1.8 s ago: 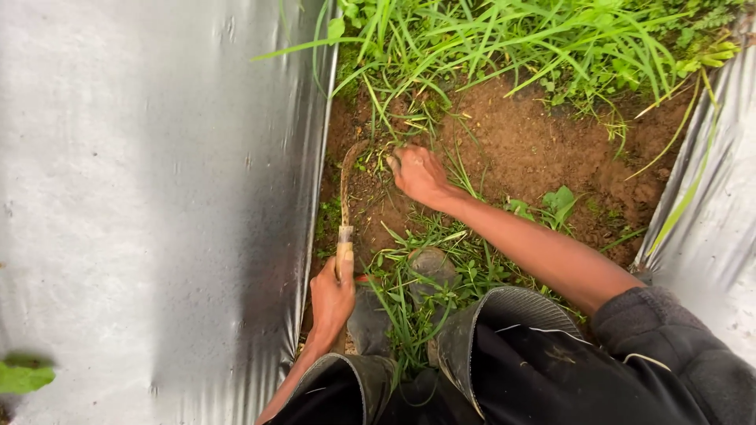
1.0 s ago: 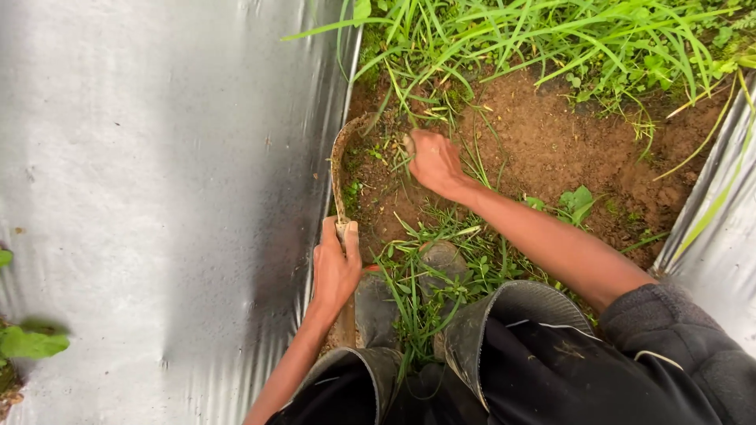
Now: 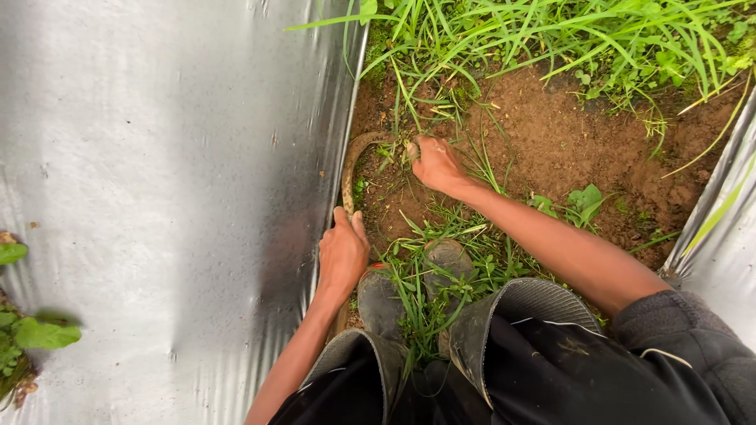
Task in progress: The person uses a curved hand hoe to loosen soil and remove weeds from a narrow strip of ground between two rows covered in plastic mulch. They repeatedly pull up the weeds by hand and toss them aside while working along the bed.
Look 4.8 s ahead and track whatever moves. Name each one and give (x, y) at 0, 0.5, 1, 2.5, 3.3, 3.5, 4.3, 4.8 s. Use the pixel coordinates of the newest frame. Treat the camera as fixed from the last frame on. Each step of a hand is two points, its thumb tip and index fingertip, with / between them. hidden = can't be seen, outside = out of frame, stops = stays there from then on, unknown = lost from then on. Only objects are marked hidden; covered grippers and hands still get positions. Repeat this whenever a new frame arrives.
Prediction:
curved hand hoe with wooden handle: (348, 218) (370, 216) (369, 214) (347, 229) (242, 195) (239, 130) (386, 138) (381, 160)
small bunch of short weeds: (404, 151) (414, 151) (416, 148) (482, 123) (479, 165) stops
clump of long green grass: (402, 21) (402, 21) (402, 21) (402, 21) (402, 21) (402, 21) outside outside
left hand: (358, 216)/(349, 217) (380, 215)/(361, 203) (380, 221)/(361, 209) (358, 243)/(343, 231) (270, 224)/(267, 207) (260, 170)/(255, 146) (397, 164)/(380, 175) (392, 173)/(390, 185)
right hand: (411, 156)/(415, 163) (423, 158)/(424, 157) (419, 157)/(423, 168) (447, 145)/(453, 146) (463, 125)/(477, 103) outside outside outside

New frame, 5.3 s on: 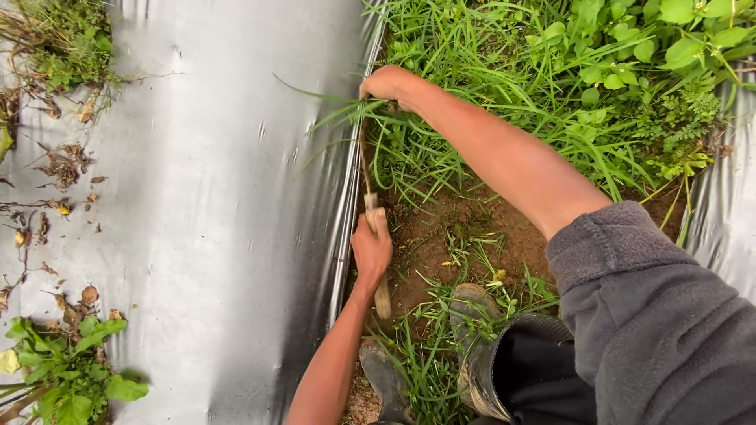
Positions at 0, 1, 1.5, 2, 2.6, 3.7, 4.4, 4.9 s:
curved hand hoe with wooden handle: (371, 202) (377, 232) (389, 256) (381, 228) (385, 264) (376, 266) (380, 274) (381, 276)
clump of long green grass: (372, 106) (376, 102) (376, 104) (381, 106) (379, 106) (435, 139) (436, 136) (430, 126)
left hand: (379, 217)/(382, 227) (387, 243)/(389, 249) (399, 266)/(401, 269) (393, 244)/(394, 251) (393, 278)/(390, 280) (387, 279)/(389, 293) (391, 286)/(394, 296) (392, 283)/(393, 295)
right hand: (363, 99)/(368, 100) (378, 97)/(380, 91) (385, 97)/(390, 75) (391, 95)/(394, 77) (389, 100)/(386, 99) (408, 174)/(404, 166) (408, 184)/(413, 181) (392, 162)/(392, 128)

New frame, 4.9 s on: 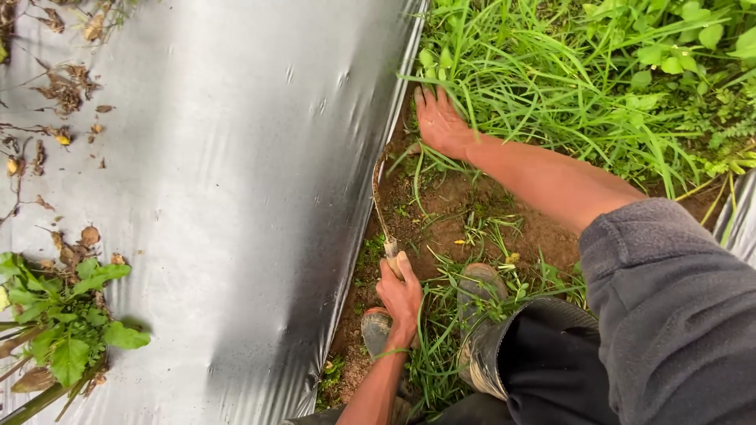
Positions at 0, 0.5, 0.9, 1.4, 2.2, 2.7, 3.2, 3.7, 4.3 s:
curved hand hoe with wooden handle: (391, 248) (382, 235) (380, 228) (408, 182) (424, 179) (428, 173) (411, 207) (416, 192) (423, 192)
clump of long green grass: (461, 94) (455, 107) (439, 95) (445, 85) (452, 94) (453, 90) (464, 101) (456, 103) (478, 120)
left hand: (402, 256)/(401, 268) (393, 245)/(397, 260) (388, 238)/(394, 253) (416, 197)/(413, 198) (435, 189)/(439, 199) (432, 183)/(442, 199) (421, 214)/(421, 230) (426, 203)/(424, 214) (431, 201)/(431, 214)
right hand: (414, 130)/(419, 93) (432, 142)/(429, 140) (434, 167)/(442, 160) (459, 100)/(458, 86) (458, 107)/(461, 111) (465, 111)/(468, 115) (460, 140)/(475, 122) (443, 141)/(458, 149) (481, 165)/(485, 164)

